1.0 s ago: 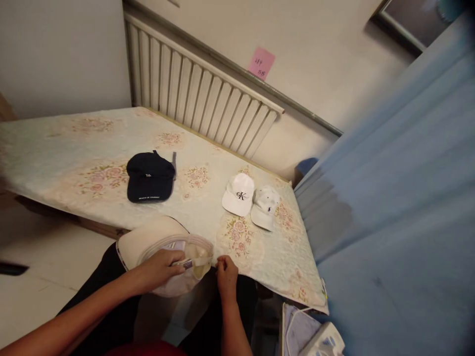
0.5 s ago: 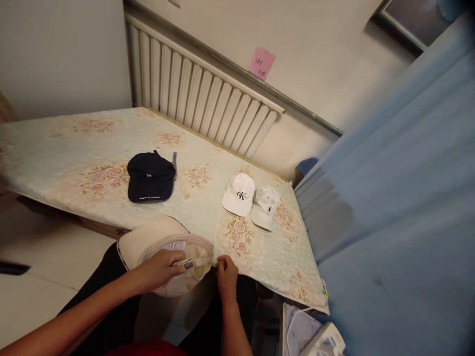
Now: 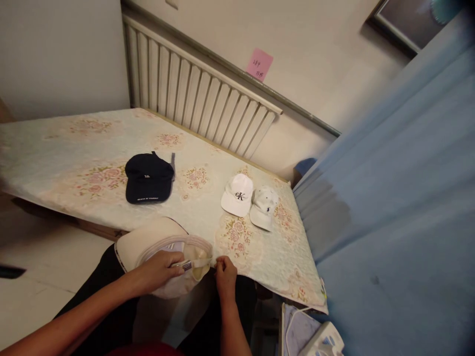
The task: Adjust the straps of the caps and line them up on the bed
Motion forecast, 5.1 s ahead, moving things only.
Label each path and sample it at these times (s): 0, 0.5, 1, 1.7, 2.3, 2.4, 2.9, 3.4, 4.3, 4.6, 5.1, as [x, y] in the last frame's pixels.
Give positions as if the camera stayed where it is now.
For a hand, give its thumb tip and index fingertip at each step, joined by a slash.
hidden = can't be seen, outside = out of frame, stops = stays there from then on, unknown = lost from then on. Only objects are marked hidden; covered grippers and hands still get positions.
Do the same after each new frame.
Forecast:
beige baseball cap: [168, 255] [174, 244] [208, 231] [210, 235] [205, 238] [207, 235] [226, 223] [227, 227] [233, 231] stops
left hand: [182, 270]/[176, 273] [193, 248]/[186, 252] [213, 207]/[212, 208] [216, 222]/[218, 210] [208, 213]/[209, 208] [206, 214]/[207, 208] [212, 226]/[214, 216] [215, 233]/[215, 228] [226, 244]/[221, 247] stops
right hand: [221, 263]/[215, 262] [220, 262]/[215, 262] [216, 267]/[211, 266] [179, 304]/[192, 269] [218, 280]/[217, 262] [224, 278]/[223, 261] [254, 255]/[259, 247] [215, 257]/[219, 244] [227, 241]/[222, 235] [228, 241]/[224, 235] [233, 239]/[230, 238]

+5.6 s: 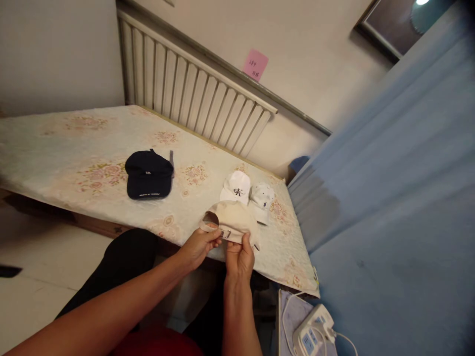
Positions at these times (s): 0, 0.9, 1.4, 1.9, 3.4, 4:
left hand: [224, 231]/[219, 232] [220, 225]/[220, 223] [217, 227]/[218, 223] [213, 219]/[220, 216] [206, 212]/[211, 205] [218, 220]/[223, 211]
right hand: [247, 230]/[246, 224] [243, 231]/[244, 222] [252, 231]/[248, 221] [255, 234]/[252, 223] [241, 240]/[244, 230] [232, 249]/[235, 225]

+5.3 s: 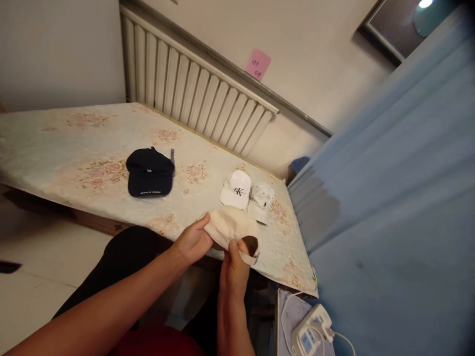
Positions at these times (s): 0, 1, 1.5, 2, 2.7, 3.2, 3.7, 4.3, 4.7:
beige baseball cap: [232, 228] [228, 228] [226, 226] [224, 228] [220, 229] [217, 227] [213, 206] [212, 187] [214, 187]
left hand: [211, 213]/[222, 208] [203, 211]/[216, 207] [202, 210]/[215, 206] [200, 212]/[212, 207] [210, 220]/[217, 213] [204, 215]/[211, 207] [202, 200]/[206, 192] [201, 184]/[205, 178] [201, 183]/[209, 180]
right hand: [233, 239]/[229, 239] [231, 241]/[229, 248] [232, 242]/[230, 248] [238, 241]/[237, 233] [235, 238]/[240, 224] [235, 236]/[240, 224] [228, 218]/[232, 210] [222, 198]/[224, 194] [226, 198]/[227, 194]

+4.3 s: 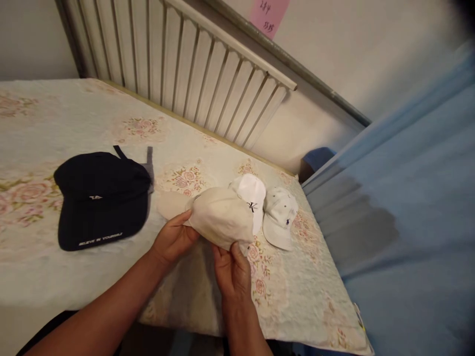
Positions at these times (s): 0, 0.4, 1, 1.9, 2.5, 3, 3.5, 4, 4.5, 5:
beige baseball cap: [215, 215] [217, 215] [216, 216] [210, 215] [204, 224] [201, 240] [196, 258] [220, 243] [211, 234] [200, 232]
left hand: [195, 210]/[202, 196] [196, 211]/[208, 202] [208, 222]/[222, 215] [176, 211]/[194, 202] [173, 210]/[190, 204] [178, 214]/[195, 216] [181, 218]/[202, 230] [193, 220]/[212, 228] [192, 221]/[203, 217] [187, 215]/[198, 215]
right hand: [235, 240]/[236, 227] [241, 238]/[240, 224] [242, 239]/[238, 225] [251, 234]/[247, 229] [243, 235]/[238, 230] [243, 237]/[235, 234] [224, 247]/[221, 243] [248, 237]/[241, 230] [233, 236]/[234, 224] [225, 232]/[222, 227]

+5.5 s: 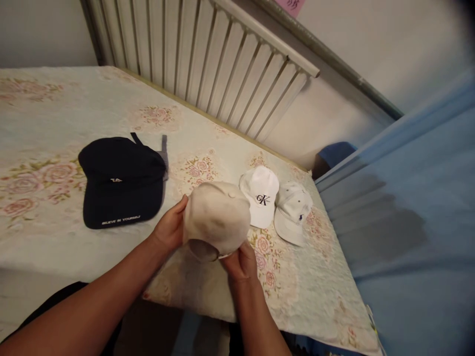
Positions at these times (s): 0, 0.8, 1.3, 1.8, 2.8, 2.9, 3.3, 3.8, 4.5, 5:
beige baseball cap: [216, 219] [225, 215] [225, 211] [225, 212] [226, 220] [226, 219] [227, 217] [224, 204] [198, 193] [204, 207]
left hand: [193, 197]/[211, 201] [205, 212]/[215, 208] [202, 210]/[210, 203] [199, 208]/[210, 203] [202, 207]/[209, 204] [202, 206]/[209, 204] [203, 207]/[210, 202] [205, 210]/[211, 196] [215, 223]/[218, 218] unknown
right hand: [238, 235]/[233, 222] [252, 237]/[248, 222] [249, 237]/[250, 219] [251, 234]/[251, 219] [259, 225]/[255, 220] [255, 227]/[252, 220] [250, 228]/[249, 219] [259, 226]/[256, 222] [230, 244]/[215, 247] unknown

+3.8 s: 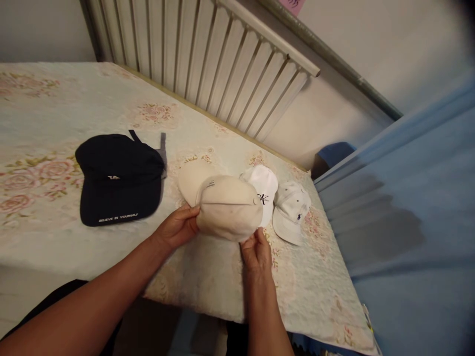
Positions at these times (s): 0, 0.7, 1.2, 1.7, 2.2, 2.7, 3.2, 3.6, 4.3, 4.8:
beige baseball cap: [223, 203] [197, 192] [202, 206] [207, 221] [215, 212] [216, 187] [215, 171] [216, 175] [216, 179] [212, 181]
left hand: [203, 208]/[209, 194] [213, 222]/[216, 217] unknown
right hand: [257, 224]/[255, 220] [228, 242]/[212, 245] unknown

